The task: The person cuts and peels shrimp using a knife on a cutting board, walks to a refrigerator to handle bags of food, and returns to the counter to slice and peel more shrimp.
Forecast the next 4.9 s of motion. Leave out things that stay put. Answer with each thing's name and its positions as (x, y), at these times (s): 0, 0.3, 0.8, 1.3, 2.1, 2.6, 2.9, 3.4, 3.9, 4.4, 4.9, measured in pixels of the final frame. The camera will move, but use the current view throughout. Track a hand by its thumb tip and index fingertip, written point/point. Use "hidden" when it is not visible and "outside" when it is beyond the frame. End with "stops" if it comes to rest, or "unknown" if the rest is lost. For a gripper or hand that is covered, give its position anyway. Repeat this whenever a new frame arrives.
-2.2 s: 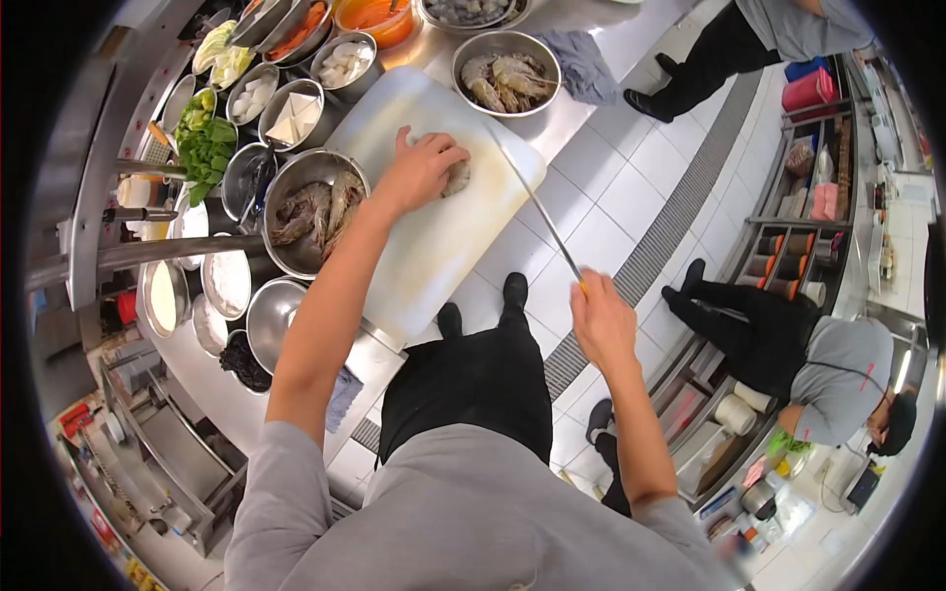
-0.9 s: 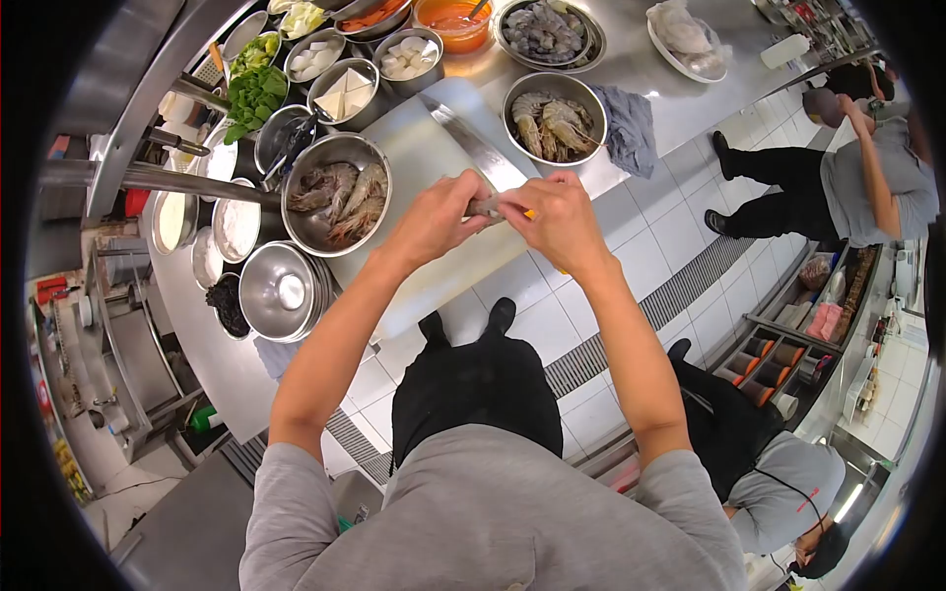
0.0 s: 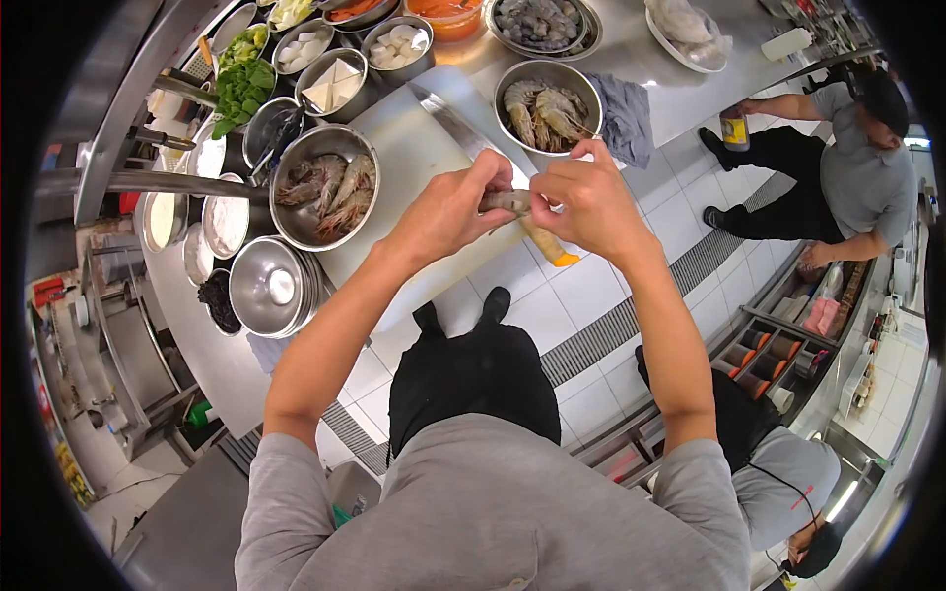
long knife with yellow handle: (482, 158) (482, 158) (482, 158) (458, 155) (505, 194) (483, 196) (480, 191) (475, 176) stops
raw grey shrimp: (510, 201) (520, 191) (538, 110) hidden hidden hidden hidden hidden hidden hidden hidden
raw grey shrimp: hidden hidden hidden hidden hidden hidden hidden (334, 174) (306, 188) (295, 236) (308, 252)
left hand: (509, 217)/(496, 176) (521, 197)/(512, 159) (529, 103)/(519, 89) (339, 185)/(329, 171) (314, 191)/(304, 165) (349, 143)/(337, 123) (330, 161)/(321, 142) (324, 181)/(325, 150) (290, 198)/(287, 170) (285, 250)/(277, 218) (299, 265)/(292, 233)
right hand: (540, 195)/(542, 194) (564, 190)/(568, 186) (614, 218)/(612, 211) (532, 226)/(532, 193) (545, 265)/(555, 226) (515, 263)/(523, 234) (511, 255)/(519, 225) (374, 198)/(383, 172) (349, 157)/(356, 151) (354, 129)/(342, 128) (380, 113)/(378, 108)

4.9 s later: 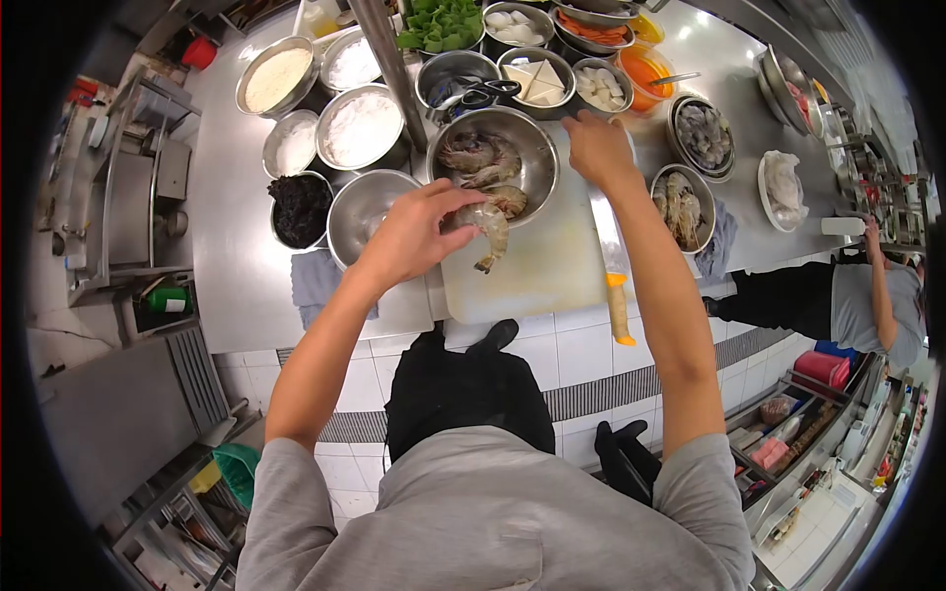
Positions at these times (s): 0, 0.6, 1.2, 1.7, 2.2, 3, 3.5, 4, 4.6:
long knife with yellow handle: (606, 233) (606, 233) (606, 233) (606, 233) (606, 233) (608, 234) (595, 304) (603, 303) (574, 318)
raw grey shrimp: (491, 225) (575, 276) (521, 299) (521, 299) (523, 302) (577, 262) (602, 222) (601, 242) (603, 244)
left hand: (472, 231)/(480, 197) (559, 279)/(573, 251) (508, 307)/(514, 278) (508, 307)/(514, 279) (511, 310)/(515, 281) (577, 250)/(592, 244) (598, 249)/(596, 228) (637, 199)/(623, 157) (642, 214)/(634, 162)
right hand: (577, 138)/(572, 132) (621, 191)/(616, 148) (592, 173)/(600, 178) (595, 136)/(595, 131) (548, 130)/(542, 124) (617, 290)/(639, 261) (607, 343)/(602, 346) (623, 338)/(618, 344) (582, 359)/(583, 366)

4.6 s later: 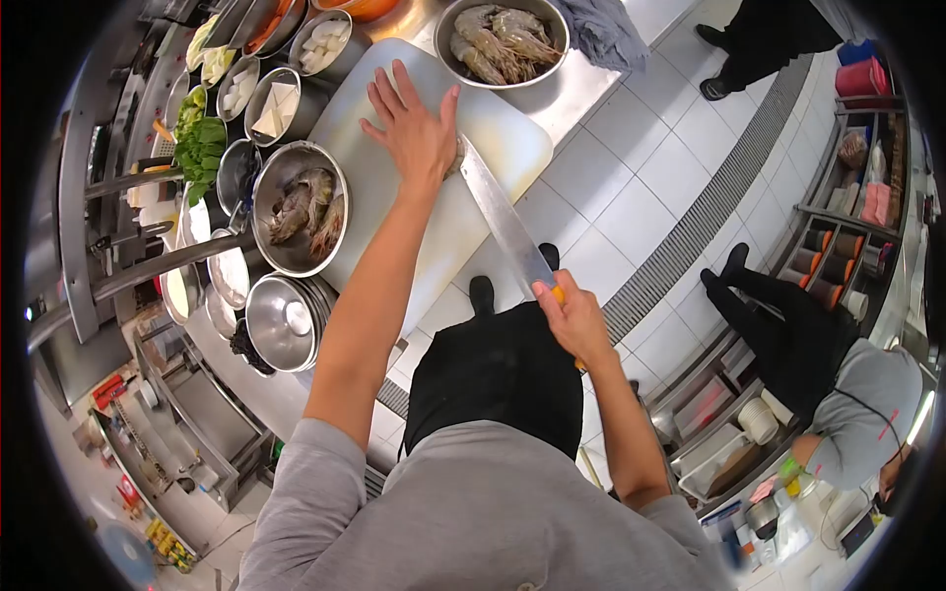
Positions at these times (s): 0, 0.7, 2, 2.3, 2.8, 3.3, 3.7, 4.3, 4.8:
long knife with yellow handle: (513, 239) (478, 297) (476, 129) (476, 129) (476, 129) (476, 129) (476, 129) (474, 123) (523, 173)
raw grey shrimp: (454, 155) (456, 154) (443, 157) (468, 149) (480, 29) (477, 19) hidden hidden hidden
raw grey shrimp: hidden hidden hidden hidden hidden hidden hidden (302, 189) (433, 179)
left hand: (460, 89)/(395, 62) (455, 82)/(399, 58) (436, 166)/(424, 156) (458, 162)/(442, 147) (486, 41)/(462, 30) (472, 43)/(464, 24) (402, 73)/(384, 58) (298, 191)/(290, 177) (418, 186)/(421, 162)
right hand: (538, 283)/(554, 284) (491, 354)/(502, 353) (460, 151)/(455, 140) (495, 153)/(487, 138) (576, 97)/(579, 93) (605, 118)/(607, 115) (561, 140)/(566, 133) (525, 188)/(518, 143) (553, 227)/(559, 216)

